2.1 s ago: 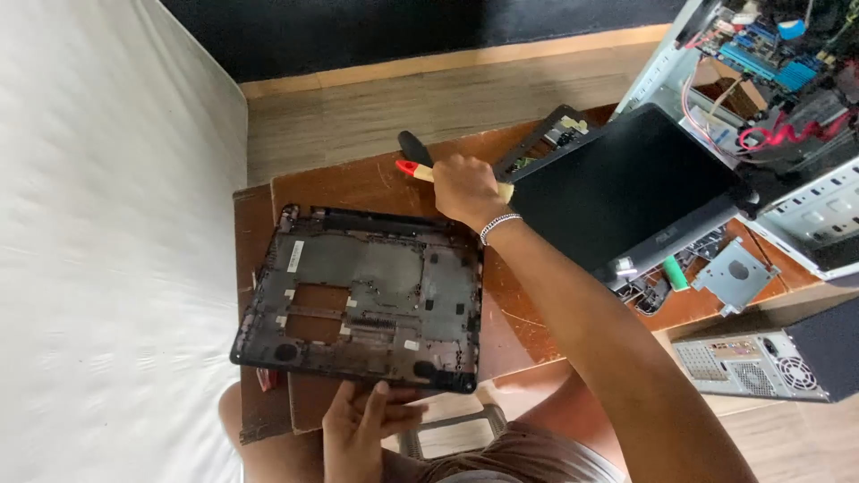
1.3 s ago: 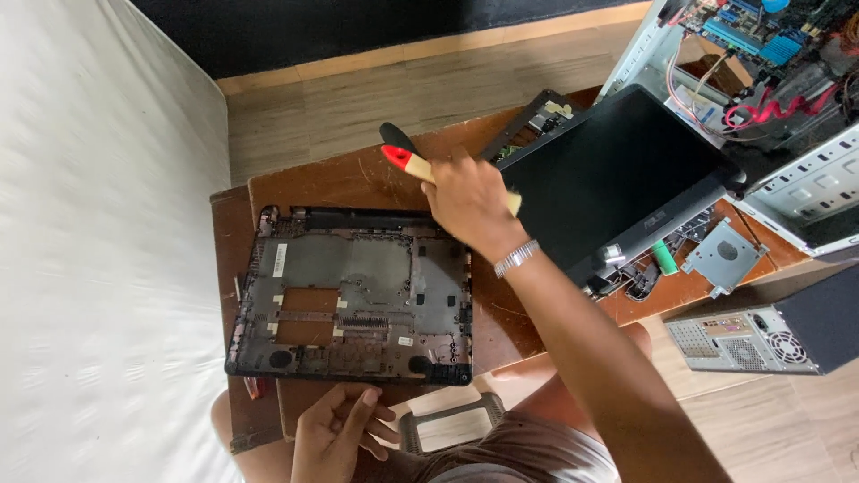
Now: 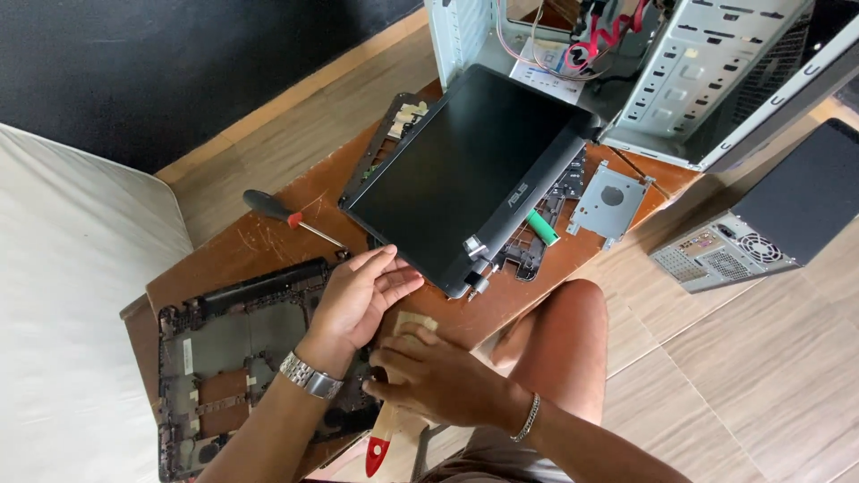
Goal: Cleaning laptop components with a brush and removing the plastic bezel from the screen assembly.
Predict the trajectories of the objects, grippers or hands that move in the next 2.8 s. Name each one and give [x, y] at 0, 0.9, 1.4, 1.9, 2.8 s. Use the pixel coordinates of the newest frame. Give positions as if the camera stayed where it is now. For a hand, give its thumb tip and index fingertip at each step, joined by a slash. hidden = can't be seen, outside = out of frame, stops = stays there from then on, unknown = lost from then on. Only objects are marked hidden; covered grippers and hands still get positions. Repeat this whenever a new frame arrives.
wooden paintbrush with red tip: [396, 392] [395, 385] [391, 393] [315, 419] [315, 419]
ASUS laptop screen assembly: [467, 174] [458, 172] [393, 157] [165, 124] [160, 136]
left hand: [390, 250]/[398, 250] [416, 207]/[422, 188] [322, 226]/[308, 175] [100, 260]/[126, 307] outside/[7, 259]
right hand: [389, 397]/[363, 385] [403, 392]/[372, 372] [400, 382]/[372, 369] [349, 382]/[341, 344] [316, 402]/[278, 337]

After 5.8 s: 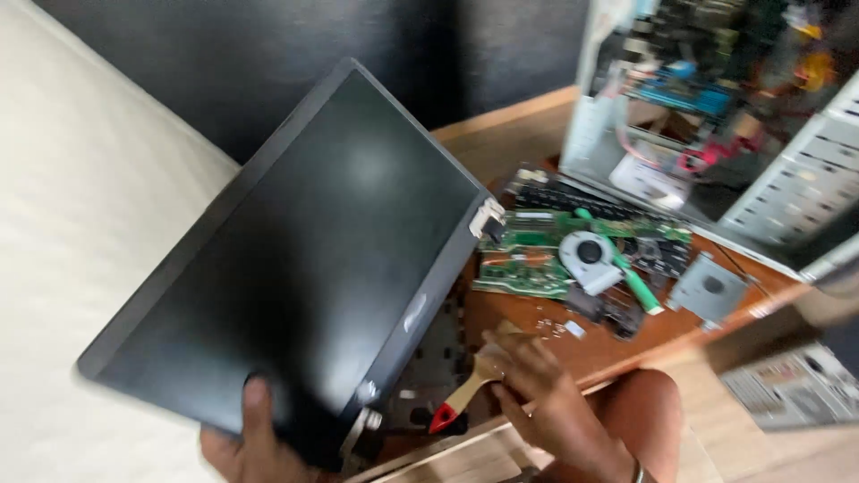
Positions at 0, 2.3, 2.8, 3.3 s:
wooden paintbrush with red tip: [476, 378] [419, 384] [415, 332] [390, 387]
ASUS laptop screen assembly: [302, 262] [421, 324] [425, 330] [460, 299]
left hand: [250, 382]/[224, 379] [380, 425]/[358, 399] [389, 414]/[379, 395] [432, 437]/[396, 390]
right hand: [504, 387]/[487, 347] [387, 367]/[400, 359] [335, 305]/[333, 311] [334, 412]/[348, 405]

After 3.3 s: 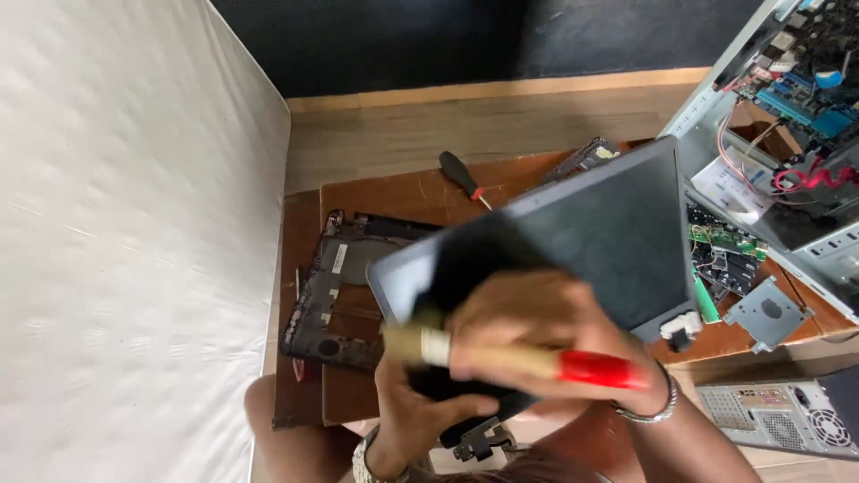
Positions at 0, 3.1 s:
wooden paintbrush with red tip: [510, 358] [748, 299]
right hand: [454, 373]/[464, 367] [766, 314]/[753, 291]

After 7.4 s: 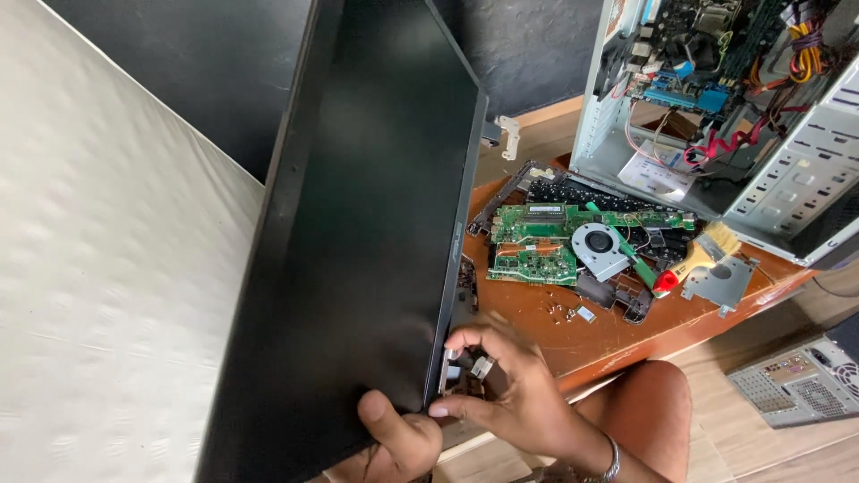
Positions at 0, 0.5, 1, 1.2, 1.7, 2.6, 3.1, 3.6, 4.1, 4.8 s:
ASUS laptop screen assembly: [360, 248] [370, 248] [401, 242] [407, 248] [359, 198] [381, 210] [394, 221] [378, 216] [382, 250] [411, 255]
right hand: [430, 408]/[451, 352] [454, 396]/[465, 357] [453, 365]/[454, 353] [461, 376]/[448, 337] [484, 365]/[461, 333] [503, 378]/[477, 345] [476, 399]/[490, 377] [494, 404]/[474, 373] [484, 407]/[487, 375] [477, 407]/[487, 376]

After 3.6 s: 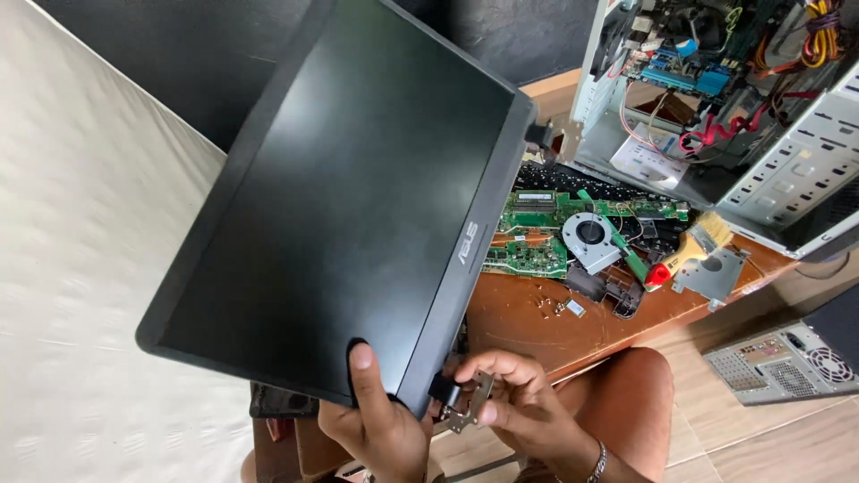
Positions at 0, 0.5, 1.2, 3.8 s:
ASUS laptop screen assembly: [349, 208] [354, 245] [387, 249] [333, 295]
left hand: [360, 351]/[347, 324] [394, 392]/[390, 382] [402, 387]/[393, 375] unknown
right hand: [478, 412]/[456, 376] [467, 413]/[470, 377] [459, 413]/[470, 379] [592, 356]/[575, 307]

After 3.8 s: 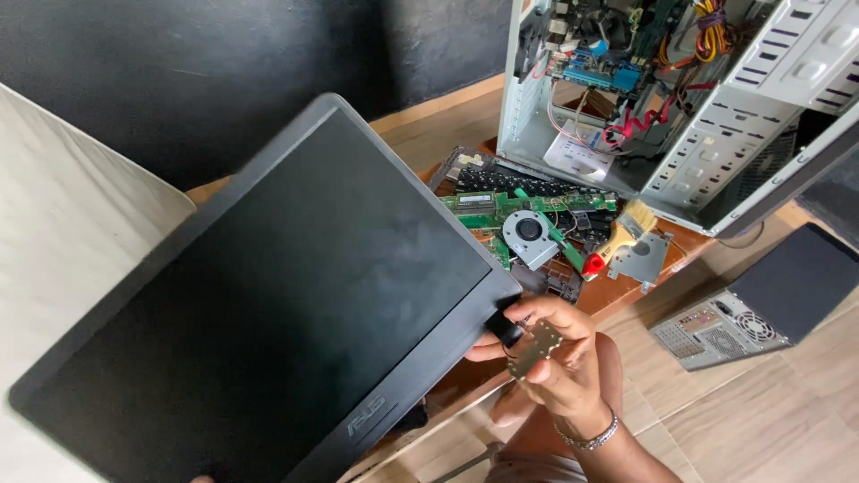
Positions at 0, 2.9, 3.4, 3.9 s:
ASUS laptop screen assembly: [262, 329] [252, 365] [217, 370] [247, 353]
right hand: [532, 360]/[514, 313] [452, 329]/[477, 296] [448, 378]/[451, 314] [467, 379]/[474, 364]

